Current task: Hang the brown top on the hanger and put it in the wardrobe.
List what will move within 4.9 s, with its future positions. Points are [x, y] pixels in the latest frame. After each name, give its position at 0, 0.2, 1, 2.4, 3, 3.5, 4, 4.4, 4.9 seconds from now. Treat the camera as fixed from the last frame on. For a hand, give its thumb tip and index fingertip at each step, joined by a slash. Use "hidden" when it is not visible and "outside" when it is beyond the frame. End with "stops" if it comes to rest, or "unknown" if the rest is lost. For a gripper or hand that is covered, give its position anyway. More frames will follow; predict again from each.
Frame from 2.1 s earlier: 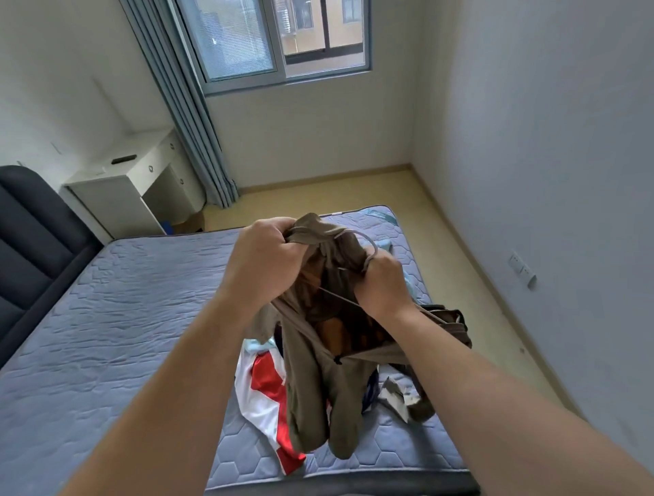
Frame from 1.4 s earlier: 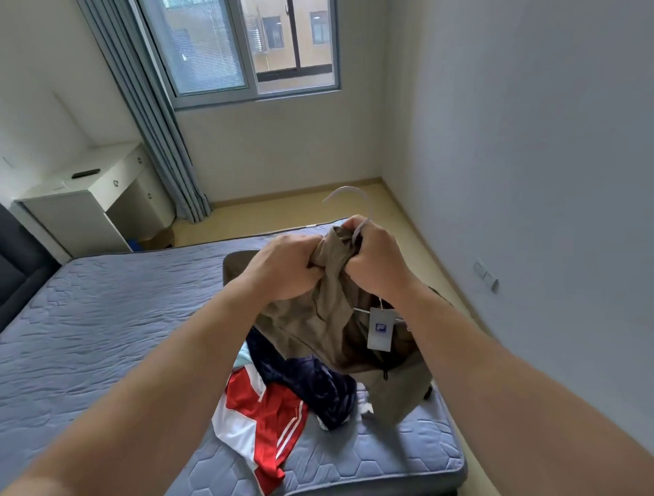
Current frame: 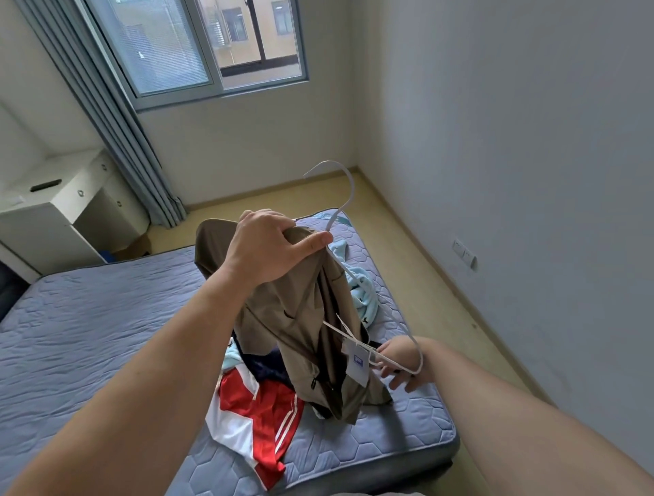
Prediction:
brown zip-up top: [296, 322] [292, 319] [289, 337] [295, 334] [293, 333] [293, 334] [302, 333] [303, 338] [292, 330]
white wire hanger: [325, 289] [323, 288] [312, 271] [304, 253] [298, 257] [304, 264] [314, 263] [318, 265] [315, 273]
left hand: [329, 233]/[276, 246] [327, 228]/[273, 245] [307, 214]/[258, 244] [296, 202]/[260, 244] [291, 207]/[259, 249] [304, 218]/[264, 254] [319, 221]/[273, 253] [320, 219]/[276, 253] [319, 230]/[270, 256]
right hand: [376, 360]/[379, 362] [370, 377]/[381, 388] [371, 328]/[360, 357] [338, 298]/[343, 290] [351, 311]/[348, 311] [360, 285]/[351, 271] [358, 280]/[365, 271] [368, 290]/[355, 288] [402, 276]/[392, 278]

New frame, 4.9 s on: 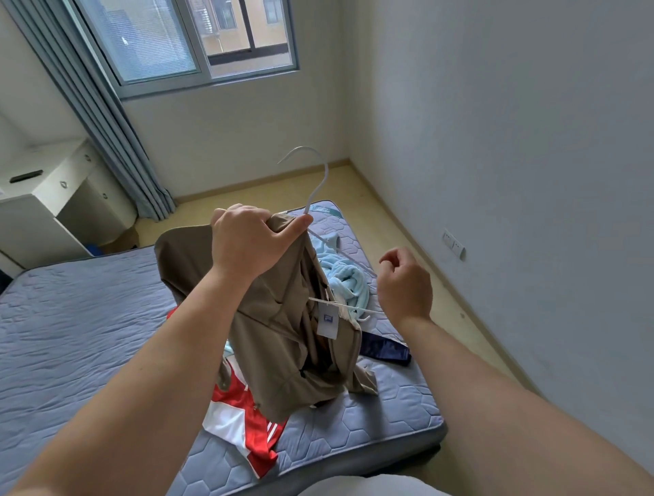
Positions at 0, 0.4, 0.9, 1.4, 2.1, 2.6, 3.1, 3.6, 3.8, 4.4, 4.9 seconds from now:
brown zip-up top: [281, 317] [272, 318] [276, 320] [286, 321] [305, 320] [378, 289] [581, 364] hidden hidden hidden hidden
white wire hanger: [305, 261] [292, 276] [273, 270] [255, 251] [294, 249] [384, 206] [652, 316] hidden hidden hidden hidden
left hand: [307, 217]/[258, 243] [303, 227]/[250, 242] [268, 221]/[226, 248] [229, 199]/[204, 245] [291, 211]/[255, 238] [379, 169]/[347, 207] outside/[591, 273] unknown
right hand: [391, 263]/[381, 265] [348, 352]/[349, 356] [342, 332]/[341, 326] [364, 249]/[367, 250] [357, 197]/[363, 205] [416, 232]/[419, 238] outside unknown

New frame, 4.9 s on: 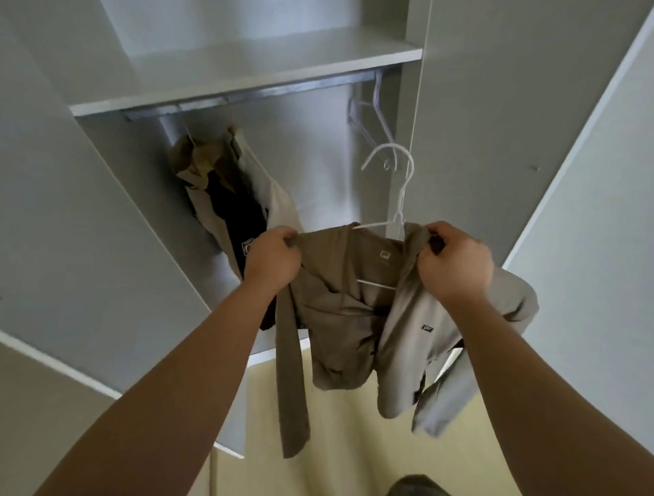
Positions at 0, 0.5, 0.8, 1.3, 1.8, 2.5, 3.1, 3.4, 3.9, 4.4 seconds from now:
brown zip-up top: [378, 317] [397, 252] [383, 221] [343, 198] [337, 180] [334, 167] [326, 168] [320, 169] [326, 172] [330, 173]
white wire hanger: [393, 251] [394, 190] [379, 169] [341, 155] [334, 134] [324, 126] [318, 126] stops
left hand: [291, 244]/[294, 227] [333, 186]/[336, 192] [353, 158]/[356, 139] [326, 153]/[335, 150] [324, 126]/[327, 130] [316, 117]/[316, 126] [310, 133]/[304, 128] [311, 143]/[308, 143] [298, 148]/[299, 148] [305, 159]/[307, 153]
right hand: [428, 241]/[420, 233] [420, 188]/[420, 188] [402, 169]/[399, 171] [359, 155]/[357, 158] [351, 130]/[351, 132] [334, 113]/[337, 115] [335, 131]/[344, 125] [336, 168]/[332, 165] [333, 202]/[332, 207] [331, 212]/[328, 215]

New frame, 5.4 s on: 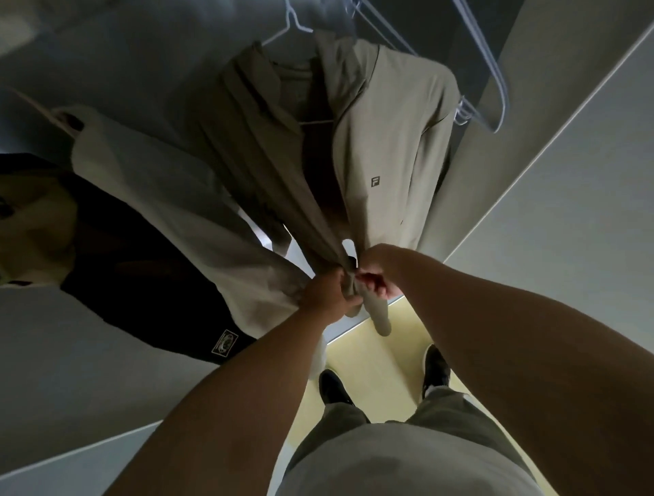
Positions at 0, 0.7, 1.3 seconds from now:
brown zip-up top: [332, 169] [321, 171] [318, 169]
left hand: [363, 298]/[348, 284] [359, 264]/[338, 277] [323, 210]/[324, 221]
right hand: [361, 273]/[358, 277] [342, 228]/[342, 231] [324, 199]/[320, 201]

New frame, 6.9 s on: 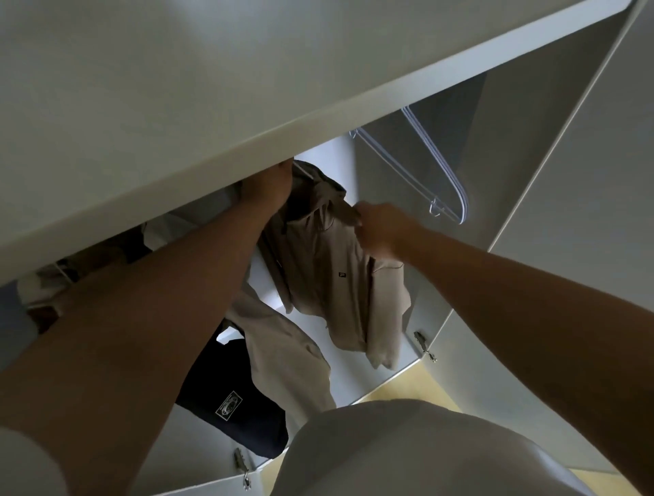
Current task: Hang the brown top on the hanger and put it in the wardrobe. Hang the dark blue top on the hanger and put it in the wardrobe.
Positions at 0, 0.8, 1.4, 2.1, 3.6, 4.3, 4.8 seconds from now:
brown zip-up top: [337, 266] [280, 305] [332, 324] [332, 324] [332, 324] hidden hidden
white wire hanger: [305, 174] [207, 212] [211, 202] hidden hidden hidden hidden
white wire hanger: [414, 164] [414, 164] [414, 164] [418, 153] [494, 378] outside hidden
left hand: [288, 149]/[285, 155] [187, 181]/[189, 192] [401, 170]/[401, 186] [429, 164]/[422, 167] [435, 328]/[438, 341] outside unknown
right hand: [366, 226]/[360, 222] [268, 287]/[265, 284] [438, 216]/[419, 220] [472, 210]/[457, 219] [576, 426]/[568, 445] unknown

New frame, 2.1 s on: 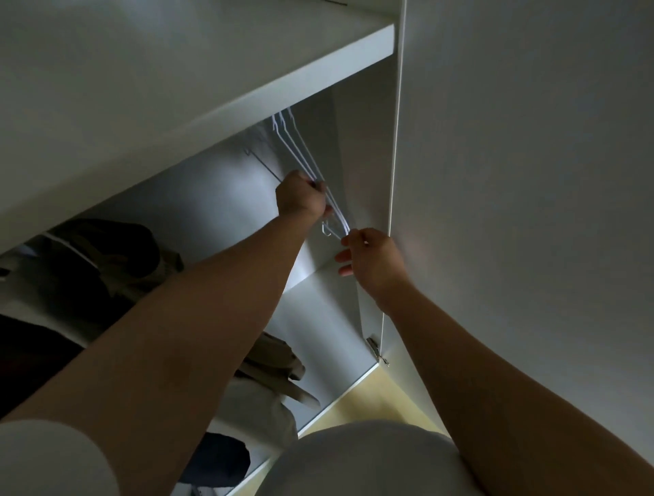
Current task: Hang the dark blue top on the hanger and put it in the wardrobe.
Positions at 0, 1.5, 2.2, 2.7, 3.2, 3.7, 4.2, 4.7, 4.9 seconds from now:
white wire hanger: [305, 179] [383, 407] outside hidden hidden hidden hidden hidden hidden
left hand: [322, 186]/[317, 190] [340, 354]/[339, 370] outside unknown
right hand: [355, 235]/[344, 245] [443, 455]/[441, 473] unknown

